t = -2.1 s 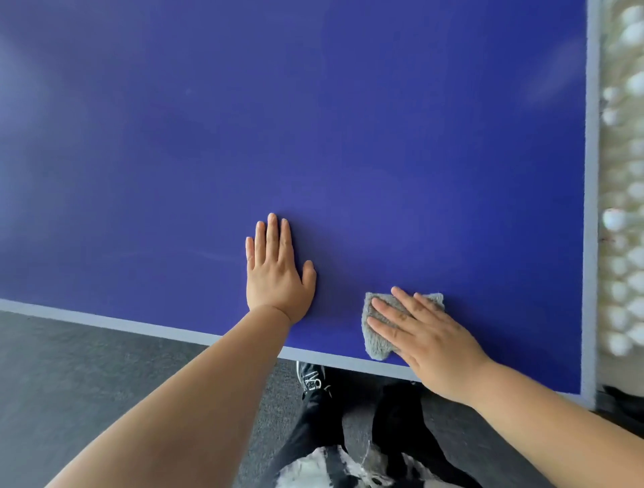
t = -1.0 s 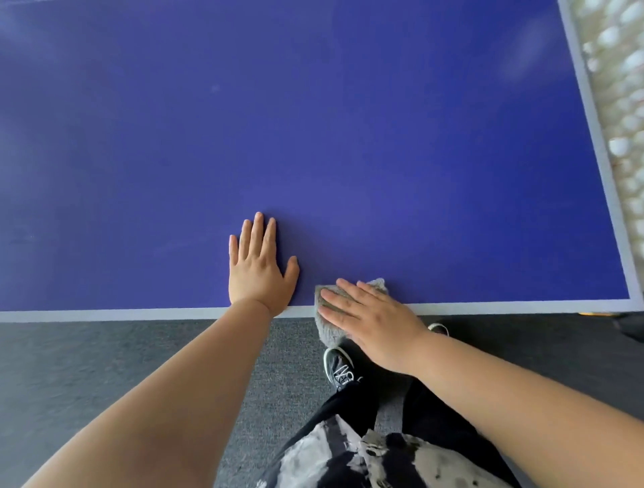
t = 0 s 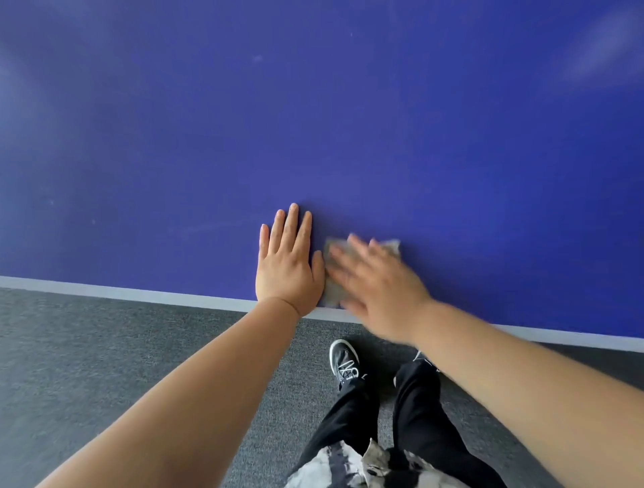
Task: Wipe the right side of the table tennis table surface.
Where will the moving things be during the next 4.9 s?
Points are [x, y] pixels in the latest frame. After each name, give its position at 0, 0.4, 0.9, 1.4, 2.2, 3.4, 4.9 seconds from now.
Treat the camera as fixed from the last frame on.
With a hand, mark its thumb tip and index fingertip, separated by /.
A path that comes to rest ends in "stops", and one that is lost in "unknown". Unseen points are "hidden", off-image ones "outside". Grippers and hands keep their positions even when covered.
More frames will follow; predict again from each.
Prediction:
small gray cleaning cloth: [354, 268] [417, 155] [427, 144] [419, 143] [364, 133] [352, 113] [356, 49]
left hand: [314, 250]/[302, 215] [316, 251]/[303, 215] [319, 252]/[303, 216] [306, 161]/[291, 132] [314, 141]/[302, 109] [317, 58]/[305, 29] [315, 58]/[304, 29]
right hand: [345, 296]/[330, 258] [394, 167]/[404, 140] [404, 158]/[427, 120] [400, 161]/[417, 121] [353, 154]/[344, 119] [347, 137]/[336, 102] [351, 68]/[335, 45]

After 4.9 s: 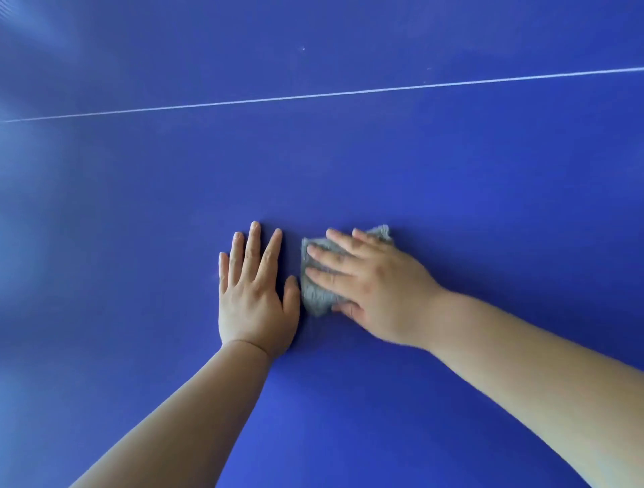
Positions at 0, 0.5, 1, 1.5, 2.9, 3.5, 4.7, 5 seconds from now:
small gray cleaning cloth: [339, 266] [378, 139] [365, 111] [322, 113] [297, 293] [277, 205] [273, 169] [258, 323]
left hand: [286, 278]/[271, 232] [287, 277]/[273, 233] [287, 277]/[269, 232] [288, 276]/[261, 231] [218, 318]/[192, 274] [213, 315]/[188, 271] stops
right hand: [334, 297]/[311, 262] [355, 166]/[361, 121] [337, 137]/[346, 93] [298, 142]/[301, 98] [293, 322]/[272, 286] [269, 233]/[255, 193] [261, 195]/[255, 155] [254, 358]/[228, 326]

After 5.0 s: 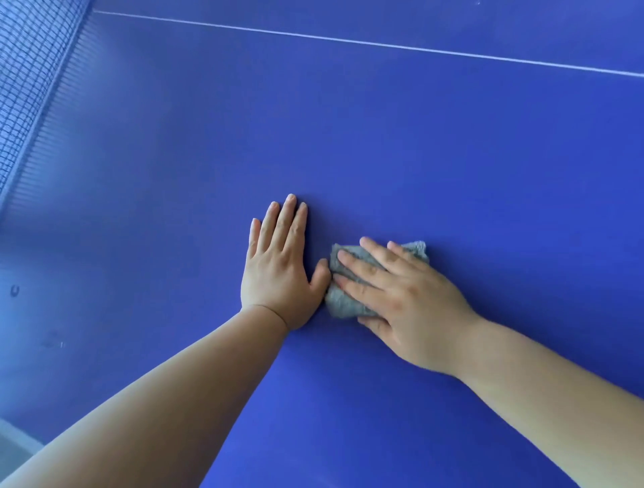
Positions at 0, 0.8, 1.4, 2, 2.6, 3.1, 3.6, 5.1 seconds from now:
small gray cleaning cloth: [370, 277] [509, 237] [441, 267] [351, 224] [320, 295] [421, 341] [445, 410] outside
left hand: [321, 257]/[297, 205] [321, 259]/[297, 207] [279, 376]/[270, 314] [277, 374]/[271, 314] [279, 378]/[271, 314] [278, 380]/[270, 317] [242, 471]/[238, 403] [241, 474]/[231, 405]
right hand: [358, 311]/[337, 273] [474, 249]/[506, 202] [400, 278]/[436, 232] [326, 253]/[331, 208] [300, 323]/[299, 274] [388, 352]/[408, 309] [403, 416]/[436, 368] outside

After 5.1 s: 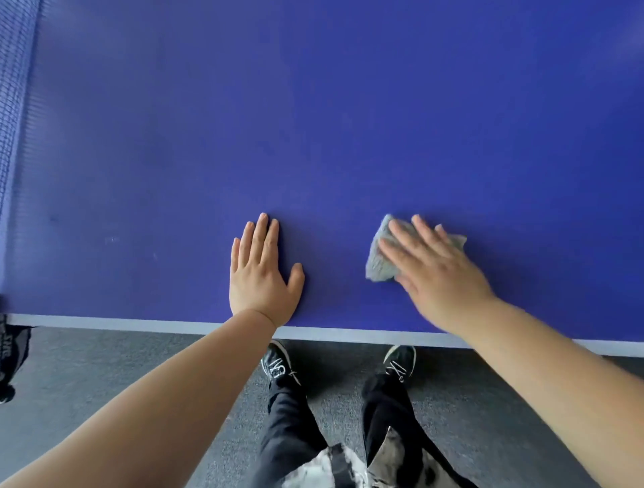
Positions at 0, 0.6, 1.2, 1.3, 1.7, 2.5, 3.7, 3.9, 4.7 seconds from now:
small gray cleaning cloth: [406, 249] [527, 243] [431, 242] [362, 281] [378, 230] [260, 289] [263, 305] [311, 154] [263, 176]
left hand: [294, 264]/[270, 223] [294, 264]/[270, 222] [295, 264]/[271, 223] [294, 263]/[272, 222] [218, 268]/[205, 231] [216, 269]/[202, 232] [211, 269]/[202, 232] [213, 268]/[202, 232] [212, 262]/[207, 230]
right hand: [407, 269]/[387, 237] [493, 257]/[521, 222] [401, 259]/[419, 222] [343, 302]/[345, 261] [346, 244]/[369, 208] [261, 310]/[237, 282] [261, 331]/[239, 301] [293, 172]/[301, 137] [257, 200]/[245, 167]

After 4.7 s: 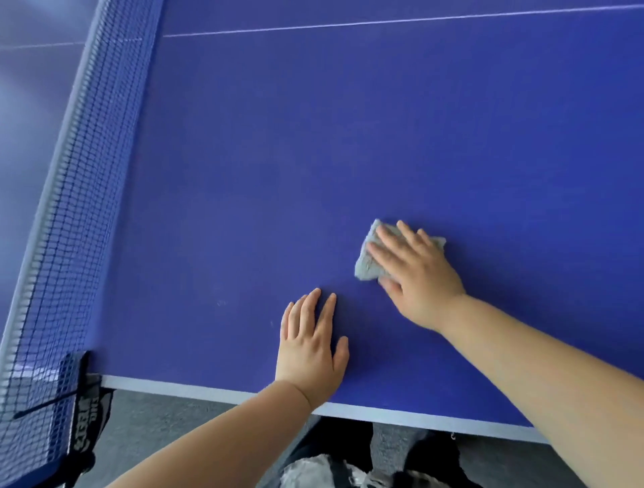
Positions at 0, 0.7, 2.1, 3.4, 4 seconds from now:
small gray cleaning cloth: [392, 251] [365, 255] [423, 98] [399, 133] [423, 73]
left hand: [339, 337]/[326, 299] [334, 195]/[328, 165] [337, 158]/[329, 126] [338, 160]/[328, 132] [344, 105]/[328, 79]
right hand: [384, 273]/[374, 239] [365, 276]/[347, 250] [397, 116]/[414, 85] [394, 153]/[385, 128] [408, 94]/[409, 68]

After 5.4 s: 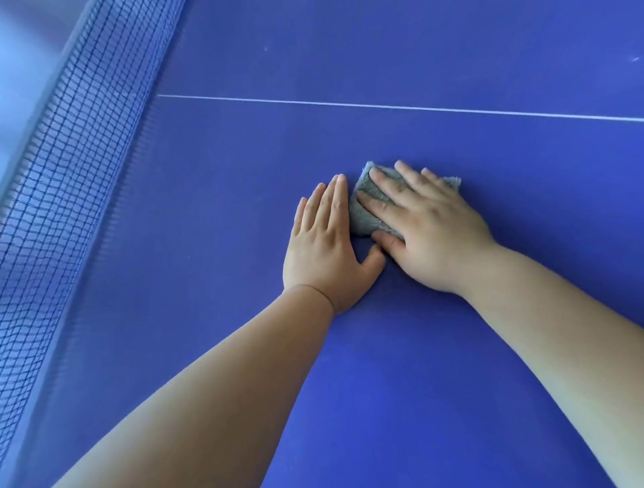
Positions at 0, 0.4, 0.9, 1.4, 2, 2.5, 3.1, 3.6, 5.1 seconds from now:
small gray cleaning cloth: [395, 197] [388, 164] [396, 159] [377, 132] [381, 244] [377, 225] [344, 274] [337, 296] [320, 443]
left hand: [372, 241]/[335, 181] [351, 253]/[321, 199] [276, 289]/[262, 236] [275, 288]/[263, 236] [272, 288]/[263, 237] [271, 289]/[263, 238] [251, 422]/[236, 352] [243, 480]/[228, 389] outside/[208, 439]
right hand: [373, 232]/[363, 192] [364, 192]/[366, 149] [364, 184]/[375, 139] [351, 154]/[359, 113] [362, 272]/[365, 228] [345, 254]/[358, 204] [318, 306]/[327, 256] [313, 323]/[317, 271] [311, 483]/[300, 423]

